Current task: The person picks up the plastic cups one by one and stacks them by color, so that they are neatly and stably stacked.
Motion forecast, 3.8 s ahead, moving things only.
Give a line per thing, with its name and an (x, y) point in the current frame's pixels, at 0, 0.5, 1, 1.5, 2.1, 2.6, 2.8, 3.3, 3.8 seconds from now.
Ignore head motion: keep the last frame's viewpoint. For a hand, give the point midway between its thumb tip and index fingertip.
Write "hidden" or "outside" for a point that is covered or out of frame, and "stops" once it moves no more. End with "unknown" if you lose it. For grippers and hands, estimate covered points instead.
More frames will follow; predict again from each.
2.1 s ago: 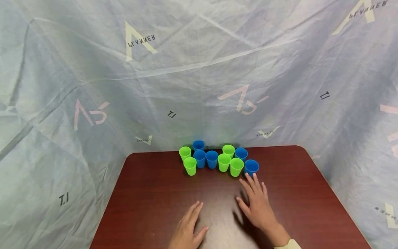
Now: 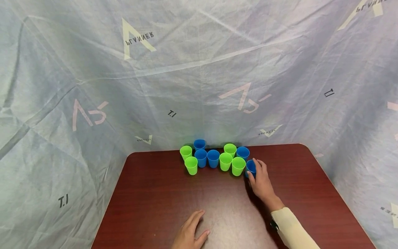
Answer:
blue plastic cup: (251, 168) (252, 172) (250, 180) (245, 187) (237, 200) (228, 212) (227, 215) (224, 220) (217, 224)
left hand: (207, 222) (209, 223) (212, 222) (212, 222) (215, 223) (215, 223) (216, 219) (223, 217) (220, 222)
right hand: (252, 165) (253, 169) (250, 178) (245, 185) (236, 199) (226, 212) (224, 215) (220, 218) (211, 223)

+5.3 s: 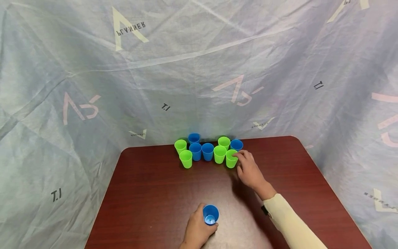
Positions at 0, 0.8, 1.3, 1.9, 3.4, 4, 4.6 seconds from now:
blue plastic cup: (236, 145) (236, 145) (236, 145) (236, 145) (245, 156) (244, 161) (235, 172)
right hand: (237, 160) (241, 149) (240, 149) (238, 149) (245, 150) (247, 149) (239, 158)

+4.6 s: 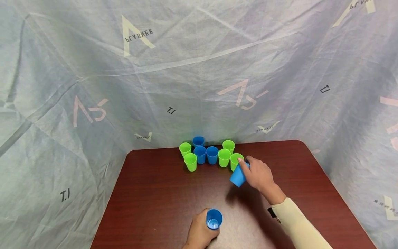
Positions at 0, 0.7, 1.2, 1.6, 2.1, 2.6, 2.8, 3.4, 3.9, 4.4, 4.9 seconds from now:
blue plastic cup: (239, 175) (234, 184) (227, 196) (221, 204) (218, 209) (218, 210) (217, 212) (215, 215) (213, 216) stops
right hand: (243, 161) (236, 169) (228, 180) (224, 189) (219, 195) (215, 203) (214, 208) (211, 215) (209, 219) stops

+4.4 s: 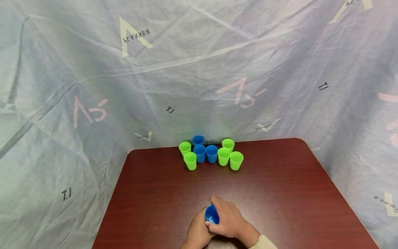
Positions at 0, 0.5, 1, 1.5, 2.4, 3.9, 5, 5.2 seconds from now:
right hand: (209, 217) (208, 216) (207, 216) (204, 208) (208, 184) (208, 158) stops

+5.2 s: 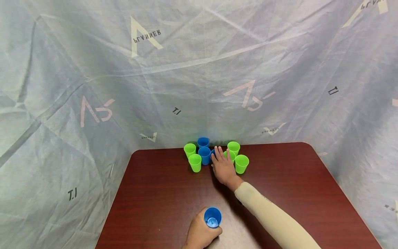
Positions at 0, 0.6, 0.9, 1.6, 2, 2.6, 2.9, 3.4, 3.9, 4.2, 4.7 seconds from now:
blue plastic cup: (213, 155) (213, 160) (214, 163) (215, 173) (213, 178) (213, 185) (214, 190) (213, 196) (213, 199) (213, 203) (213, 210)
right hand: (213, 160) (211, 164) (212, 161) (214, 167) (212, 168) (212, 171) (211, 176) (209, 183) (209, 187) (208, 192) (207, 199)

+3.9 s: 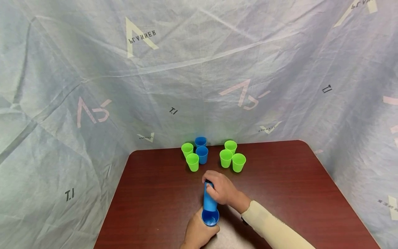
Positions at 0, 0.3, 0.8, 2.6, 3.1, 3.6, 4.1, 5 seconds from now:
blue plastic cup: (210, 197) (210, 201) (209, 207) (208, 215) stops
right hand: (206, 186) (205, 191) (204, 197) (200, 217) (204, 199) (201, 187) (200, 173) (202, 162)

